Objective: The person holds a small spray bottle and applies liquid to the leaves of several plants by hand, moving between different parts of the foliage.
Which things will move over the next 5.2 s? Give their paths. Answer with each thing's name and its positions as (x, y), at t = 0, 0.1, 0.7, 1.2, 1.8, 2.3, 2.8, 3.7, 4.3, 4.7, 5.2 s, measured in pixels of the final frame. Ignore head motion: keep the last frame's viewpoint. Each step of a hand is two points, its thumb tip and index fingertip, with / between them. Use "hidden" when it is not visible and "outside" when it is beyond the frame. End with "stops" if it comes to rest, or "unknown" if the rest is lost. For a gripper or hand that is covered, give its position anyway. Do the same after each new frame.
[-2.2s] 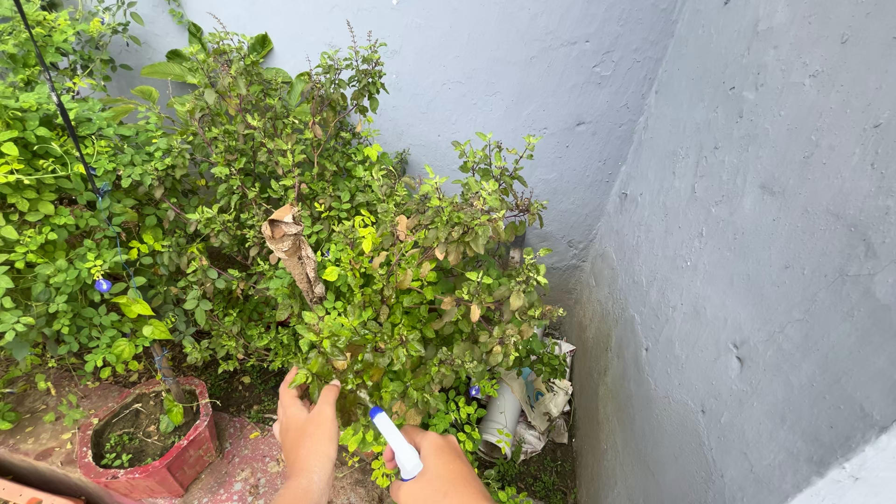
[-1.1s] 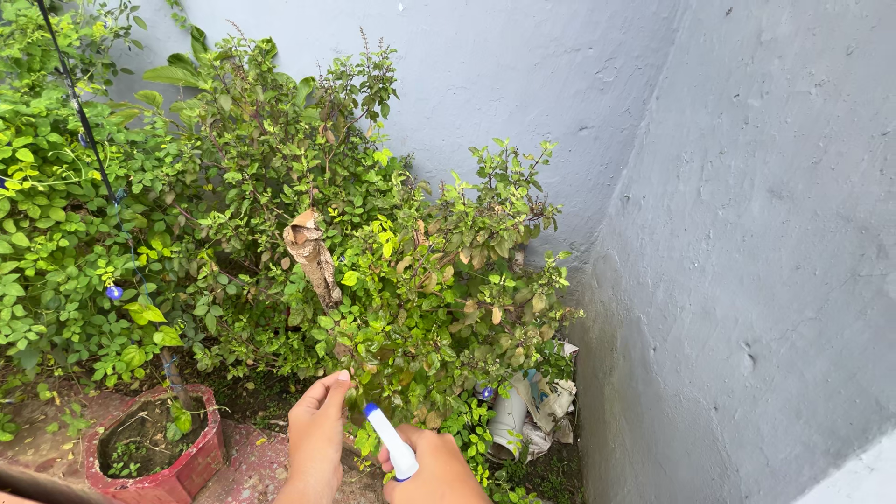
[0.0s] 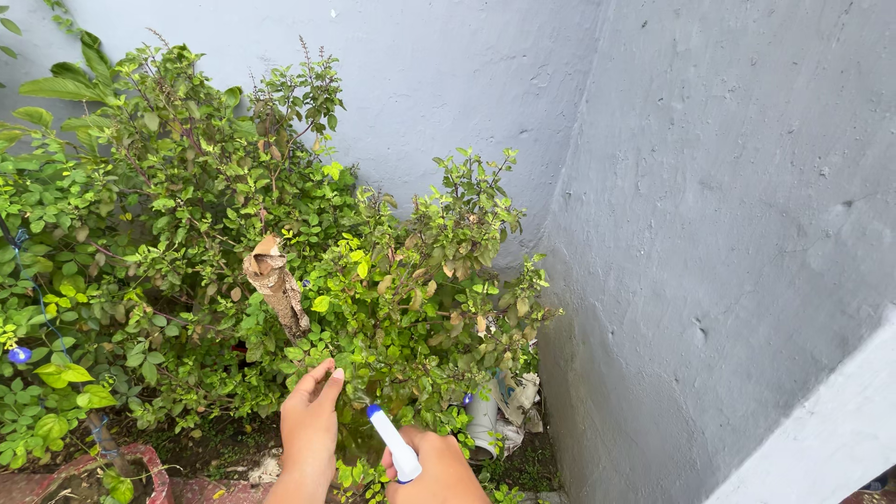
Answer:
white and blue spray bottle: (399, 451) (402, 448) (404, 449) (435, 436) (456, 463) (451, 494) (451, 497) (428, 493) (436, 487) (445, 477) (442, 470)
left hand: (338, 373)/(332, 363) (344, 372)/(341, 360) (359, 380)/(353, 359) (384, 378)/(359, 360) (279, 438)/(294, 441) (381, 459)/(373, 450) (386, 447)/(367, 445) (376, 449)/(381, 445) (372, 441)/(379, 442) stops
right hand: (394, 484)/(392, 466) (394, 479)/(391, 461) (399, 480)/(398, 464) (426, 468)/(427, 447) (452, 496)/(450, 475) outside/(448, 503) outside outside/(423, 493) (439, 502)/(432, 486) (444, 496)/(440, 482) (443, 493)/(441, 480)

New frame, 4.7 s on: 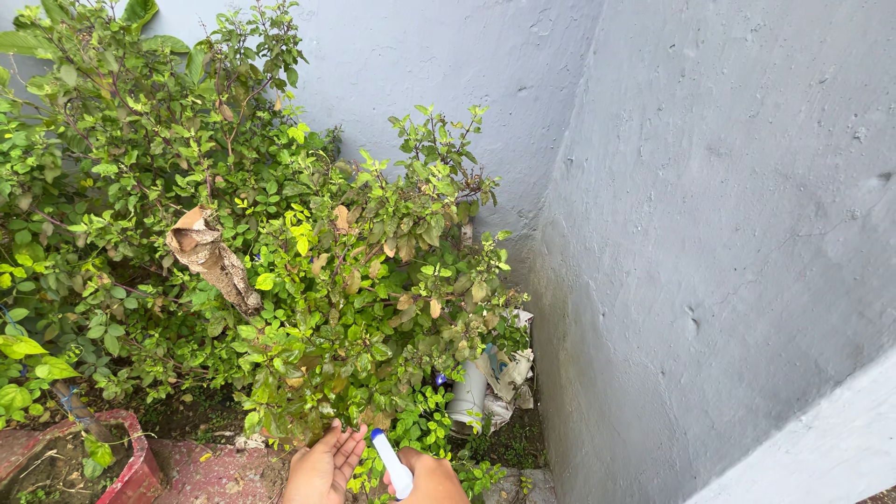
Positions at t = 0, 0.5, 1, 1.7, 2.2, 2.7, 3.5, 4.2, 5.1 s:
white and blue spray bottle: (396, 470) (392, 464) (405, 460) (406, 460) (404, 458) (434, 448) (441, 448) (519, 404) (504, 410)
left hand: (336, 423)/(341, 429) (336, 423)/(340, 429) (361, 416)/(366, 427) (364, 421)/(372, 418) (363, 418)/(372, 418) (346, 448)/(322, 447) (382, 409)/(391, 405) (461, 324)/(458, 335) (453, 333)/(457, 339)
right hand: (392, 492)/(392, 475) (389, 489)/(392, 474) (403, 493)/(394, 451) (405, 479)/(401, 469) (405, 473)/(404, 461) (438, 476)/(433, 459) (436, 451)/(425, 439) (510, 433)/(509, 416) (496, 438)/(494, 421)

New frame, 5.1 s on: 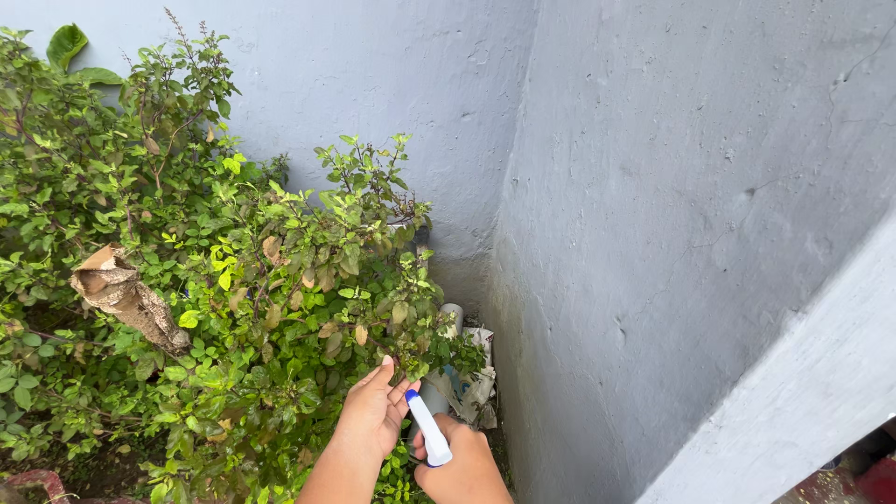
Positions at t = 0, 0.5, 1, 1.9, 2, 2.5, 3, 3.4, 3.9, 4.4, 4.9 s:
white and blue spray bottle: (431, 435) (427, 441) (427, 443) (420, 445) (416, 445) (419, 451) (436, 434) (425, 410) (416, 387) (408, 377) (388, 397)
left hand: (387, 360)/(395, 365) (381, 359)/(390, 362) (375, 366)/(384, 365) (379, 368)/(388, 368) (380, 369)/(390, 369) (383, 368)/(393, 370) (378, 361)/(337, 345) (371, 338)/(338, 321) (347, 343)/(340, 332) (344, 347)/(342, 337) (303, 334)/(340, 338)
right hand: (422, 466)/(422, 448) (419, 472)/(417, 451) (416, 477)/(417, 452) (406, 476)/(409, 456) (404, 478)/(406, 460) (402, 482)/(406, 459) (409, 459)/(415, 409) (412, 435)/(408, 409) (405, 411)/(403, 395) (395, 403)/(396, 387) (377, 427)/(380, 402)

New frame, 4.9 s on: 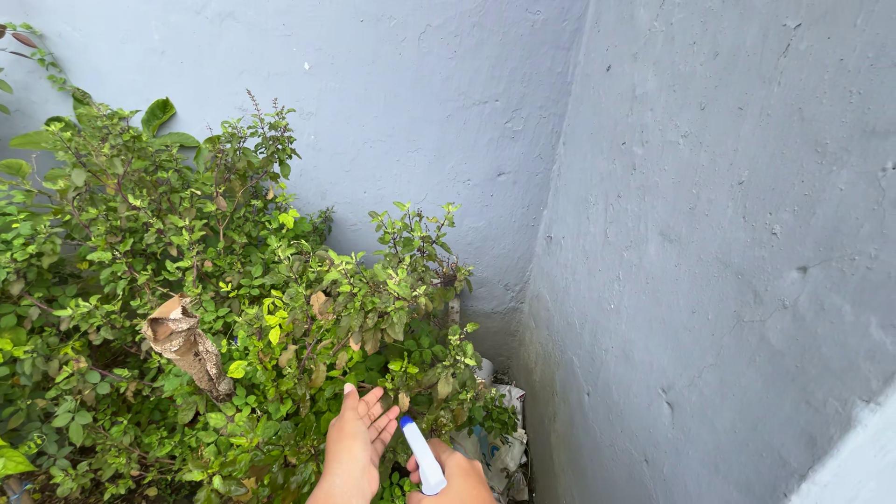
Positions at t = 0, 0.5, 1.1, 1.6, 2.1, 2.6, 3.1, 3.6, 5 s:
white and blue spray bottle: (426, 462) (433, 473) (452, 479) (490, 462) (487, 469) (490, 469) (497, 458) (502, 442) (490, 468)
left hand: (347, 389)/(381, 394) (358, 388)/(392, 397) (405, 402)/(424, 406) (450, 382)/(415, 368) (444, 393)/(436, 379) (437, 381)/(440, 383) (441, 380)/(439, 392) (447, 386)/(432, 389) (410, 380)/(417, 392)
right hand: (414, 493)/(418, 466) (422, 500)/(425, 484) outside/(439, 487) (476, 488)/(477, 471) (476, 495)/(477, 482) (477, 498)/(477, 477) (479, 486)/(480, 462) (485, 473)/(486, 456) (479, 494)/(480, 484)

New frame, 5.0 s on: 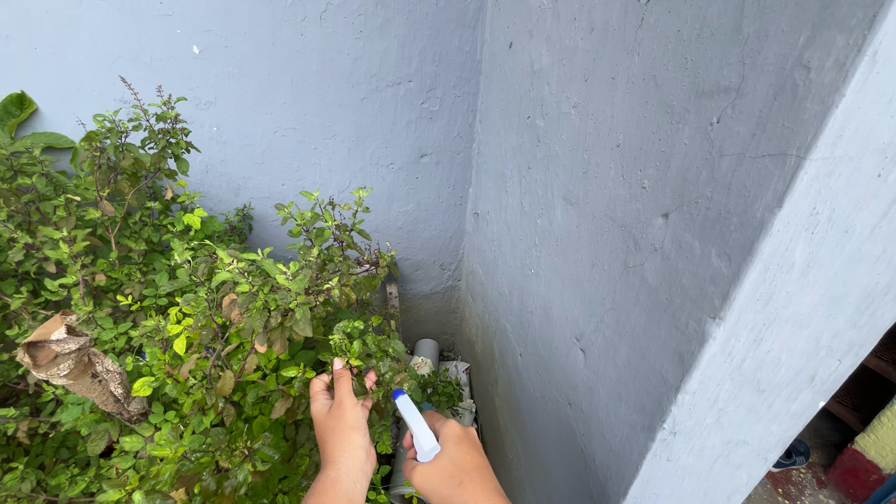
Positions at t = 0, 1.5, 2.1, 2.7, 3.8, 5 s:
white and blue spray bottle: (420, 431) (438, 447) (450, 453) (450, 454) (446, 428) (419, 460)
left hand: (336, 364)/(345, 374) (343, 367)/(340, 371) (350, 372)/(345, 374) (341, 405)/(330, 404) (400, 420)/(392, 417) (381, 445)/(368, 438)
right hand: (412, 457)/(413, 448) (427, 479)/(428, 460) (446, 482)/(442, 463) (451, 482)/(439, 454) (445, 447)/(442, 435) (427, 477)/(421, 466)

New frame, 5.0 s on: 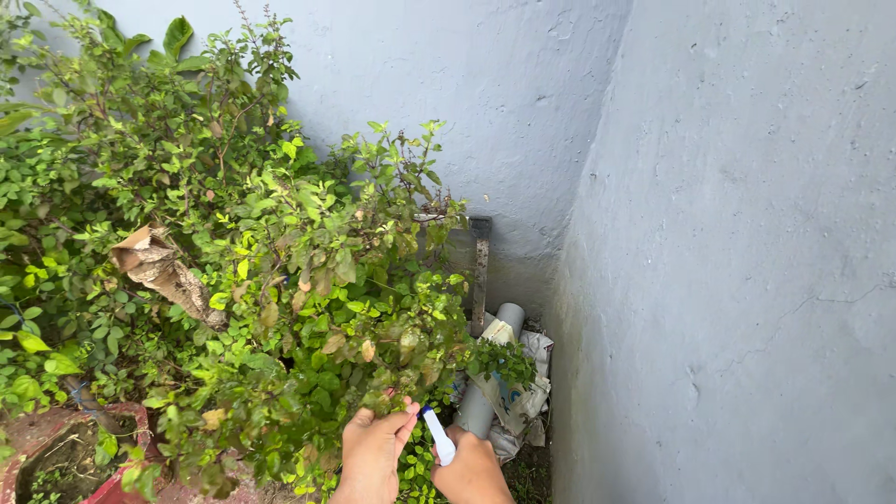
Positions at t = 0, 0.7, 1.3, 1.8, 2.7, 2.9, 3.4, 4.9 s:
white and blue spray bottle: (441, 441) (276, 427) outside (65, 370) (174, 302) (184, 308) (149, 301) (113, 276)
left hand: (405, 412)/(396, 400) outside/(231, 373) outside outside (88, 263)/(111, 252) (111, 260)/(126, 250) (141, 243)/(137, 225) (147, 253)/(160, 251)
right hand: (443, 462)/(443, 447) (240, 454)/(273, 395) outside (21, 366)/(35, 342) (158, 296)/(167, 292) (174, 304)/(184, 301) (122, 321)/(156, 298) (89, 297)/(112, 277)

